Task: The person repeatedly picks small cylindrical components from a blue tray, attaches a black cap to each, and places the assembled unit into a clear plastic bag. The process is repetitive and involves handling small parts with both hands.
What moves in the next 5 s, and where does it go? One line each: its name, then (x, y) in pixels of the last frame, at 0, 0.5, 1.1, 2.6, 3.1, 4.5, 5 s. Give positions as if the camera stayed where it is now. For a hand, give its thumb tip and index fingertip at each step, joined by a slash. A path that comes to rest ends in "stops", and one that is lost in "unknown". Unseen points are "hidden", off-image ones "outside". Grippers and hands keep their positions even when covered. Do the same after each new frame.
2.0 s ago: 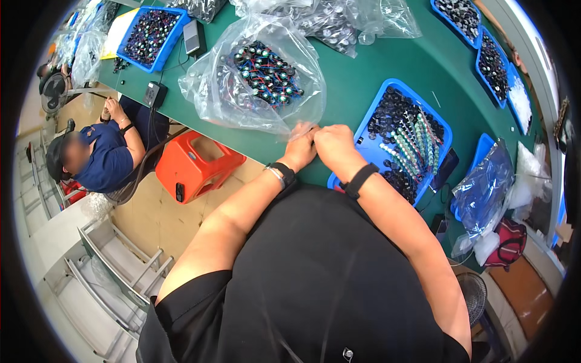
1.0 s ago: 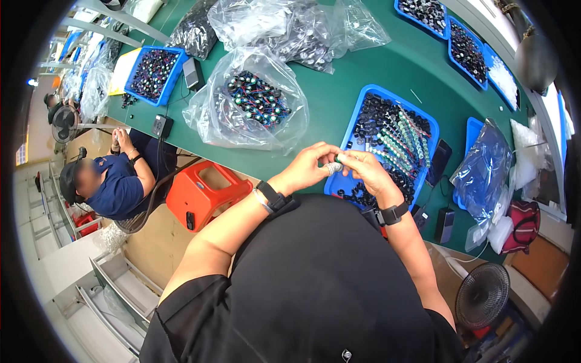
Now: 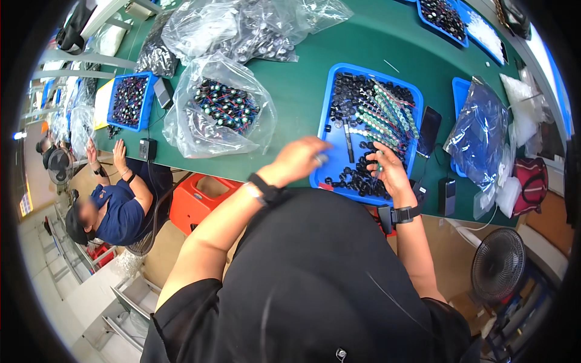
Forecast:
black-capped wired component: hidden hidden (335, 134) (306, 112) (199, 104) hidden hidden
strip of round green circuit boards: (379, 163) (376, 173) (369, 171) (349, 144) (382, 151) (355, 152) (351, 151)
left hand: (323, 160)/(329, 147) (339, 167)/(342, 161) (333, 139)/(336, 130) (306, 113)/(305, 107) (205, 106)/(199, 101) (340, 147)/(347, 142) (336, 152)/(345, 141)
right hand: (378, 153)/(374, 145) (375, 162)/(368, 157) (370, 162)/(364, 158) (350, 147)/(346, 140) (375, 149)/(376, 145) (356, 153)/(352, 147) (350, 152)/(350, 149)

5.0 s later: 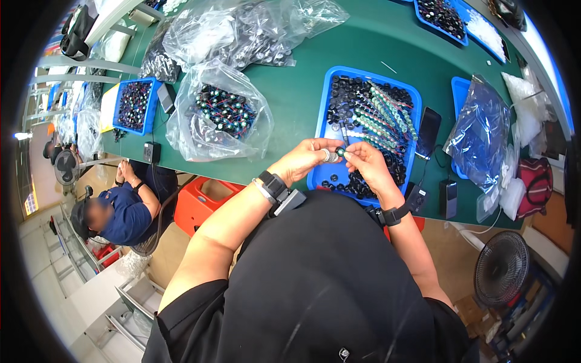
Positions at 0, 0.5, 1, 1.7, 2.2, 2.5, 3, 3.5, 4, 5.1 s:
black-capped wired component: (340, 152) (338, 133) (224, 108) hidden hidden hidden hidden hidden hidden hidden
black-capped wired component: hidden hidden hidden hidden (350, 158) (347, 155) (339, 153) (325, 138) (211, 107) hidden
strip of round green circuit boards: (348, 153) (357, 157) (366, 160) (366, 167) (361, 160) (354, 158) hidden hidden hidden (366, 163)
left hand: (332, 154)/(341, 144) (334, 128)/(334, 119) (226, 110)/(224, 104) (331, 179)/(337, 171) (349, 165)/(354, 154) (345, 164)/(350, 149) (337, 157)/(338, 146) (320, 137)/(323, 129) (212, 111)/(208, 104) (339, 153)/(339, 142)
right hand: (346, 154)/(347, 152) (343, 138)/(340, 136) (365, 159)/(363, 157) (368, 168)/(364, 163) (366, 160)/(362, 157) (354, 158)/(353, 153) (345, 154)/(343, 152) (330, 147)/(330, 144) (374, 158)/(374, 158) (368, 163)/(365, 157)

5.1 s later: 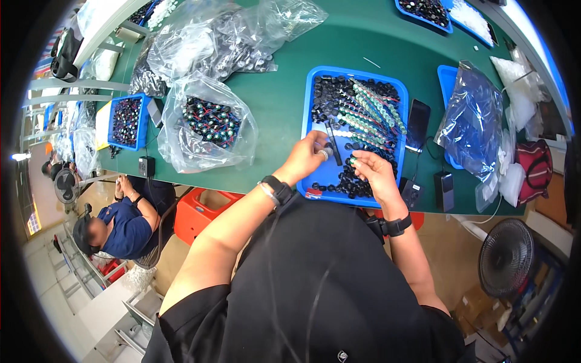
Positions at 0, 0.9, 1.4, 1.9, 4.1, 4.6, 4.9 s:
black pen-shaped tool: (333, 143) (333, 143) (333, 143) (333, 143) (333, 143) (333, 143) (324, 135)
black-capped wired component: (328, 145) (321, 151) (325, 149) (324, 152) (325, 146) (307, 148) (289, 148)
left hand: (327, 154)/(326, 143) (322, 161)/(325, 142) (324, 158)/(322, 140) (321, 154)/(323, 148) (322, 155)/(322, 140) (306, 148)/(308, 146) (288, 149)/(290, 148)
right hand: (356, 162)/(353, 156) (328, 154)/(325, 149) (329, 154)/(332, 146) (327, 154)/(331, 148) (330, 150)/(329, 143) (326, 146)/(328, 141) (333, 148)/(340, 139)

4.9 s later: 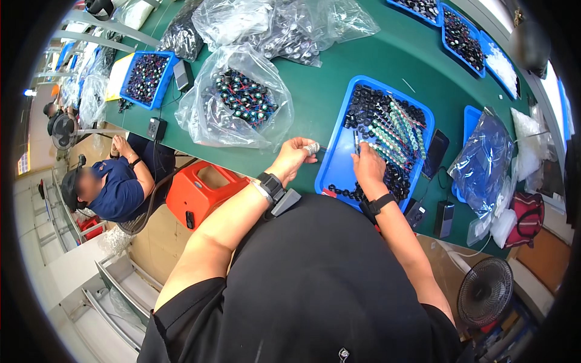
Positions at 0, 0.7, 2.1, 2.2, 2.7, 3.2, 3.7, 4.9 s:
black pen-shaped tool: (356, 142) (360, 139) (334, 137) (345, 139) (351, 121) stops
black-capped wired component: (316, 145) (309, 147) (308, 143) (295, 126) hidden hidden hidden hidden
strip of round green circuit boards: hidden hidden hidden hidden hidden (393, 176) (368, 160) (372, 169)
left hand: (316, 146)/(317, 145) (310, 151)/(312, 144) (307, 148)/(308, 137) (294, 132)/(291, 119) (327, 147)/(331, 142) (336, 194)/(343, 185) (333, 187)/(335, 181) (348, 166)/(351, 163)
right hand: (354, 155)/(364, 148) (360, 155)/(363, 148) (337, 150)/(339, 141) (351, 152)/(356, 142) (376, 148)/(375, 144) (394, 183)/(400, 180) (367, 165)/(373, 161) (372, 169)/(369, 169)

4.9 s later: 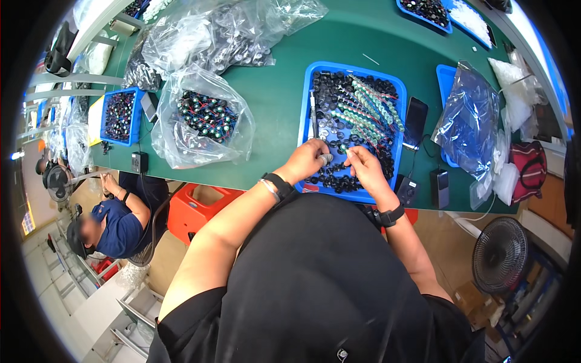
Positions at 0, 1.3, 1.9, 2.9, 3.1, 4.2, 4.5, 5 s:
black-capped wired component: (326, 153) (316, 146) (315, 149) (304, 136) (293, 147) (285, 137) (275, 144) (279, 140)
strip of round green circuit boards: (349, 154) (324, 148) hidden hidden (300, 149) (317, 146) (334, 139) (328, 115)
left hand: (323, 157)/(326, 153) (312, 156)/(318, 140) (310, 158)/(319, 141) (298, 135)/(299, 128) (288, 144)/(293, 139) (279, 139)/(288, 132) (275, 145)/(279, 142) (278, 146)/(278, 137)
right hand: (348, 154)/(345, 154) (326, 149)/(324, 148) (326, 152)/(328, 147) (307, 141)/(309, 140) (302, 153)/(303, 154) (318, 149)/(314, 148) (321, 138)/(324, 136) (320, 117)/(327, 113)

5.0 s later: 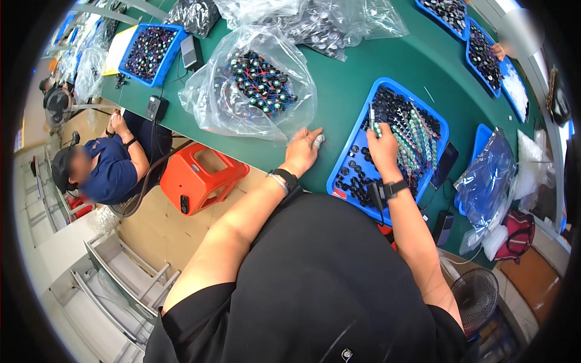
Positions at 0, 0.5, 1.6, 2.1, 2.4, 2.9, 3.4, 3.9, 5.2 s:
black pen-shaped tool: (372, 119) (328, 145) (328, 139) (376, 132) stops
strip of round green circuit boards: (378, 131) hidden hidden (394, 142) (393, 153) (386, 168) (383, 164) stops
left hand: (318, 142)/(320, 132) (316, 149)/(320, 137) (317, 149)/(320, 137) (329, 148)/(331, 133) (290, 107)/(284, 83) (347, 156)/(353, 151) (372, 168)/(375, 154) (370, 170)/(376, 155) (364, 163)/(371, 154)
right hand: (370, 130)/(376, 128) (336, 155)/(340, 149) (335, 143)/(339, 142) (387, 138)/(392, 132) (387, 153)/(390, 148) (387, 170)/(383, 165) (388, 168)/(383, 164) (387, 167)/(383, 163) (383, 166)/(380, 164)

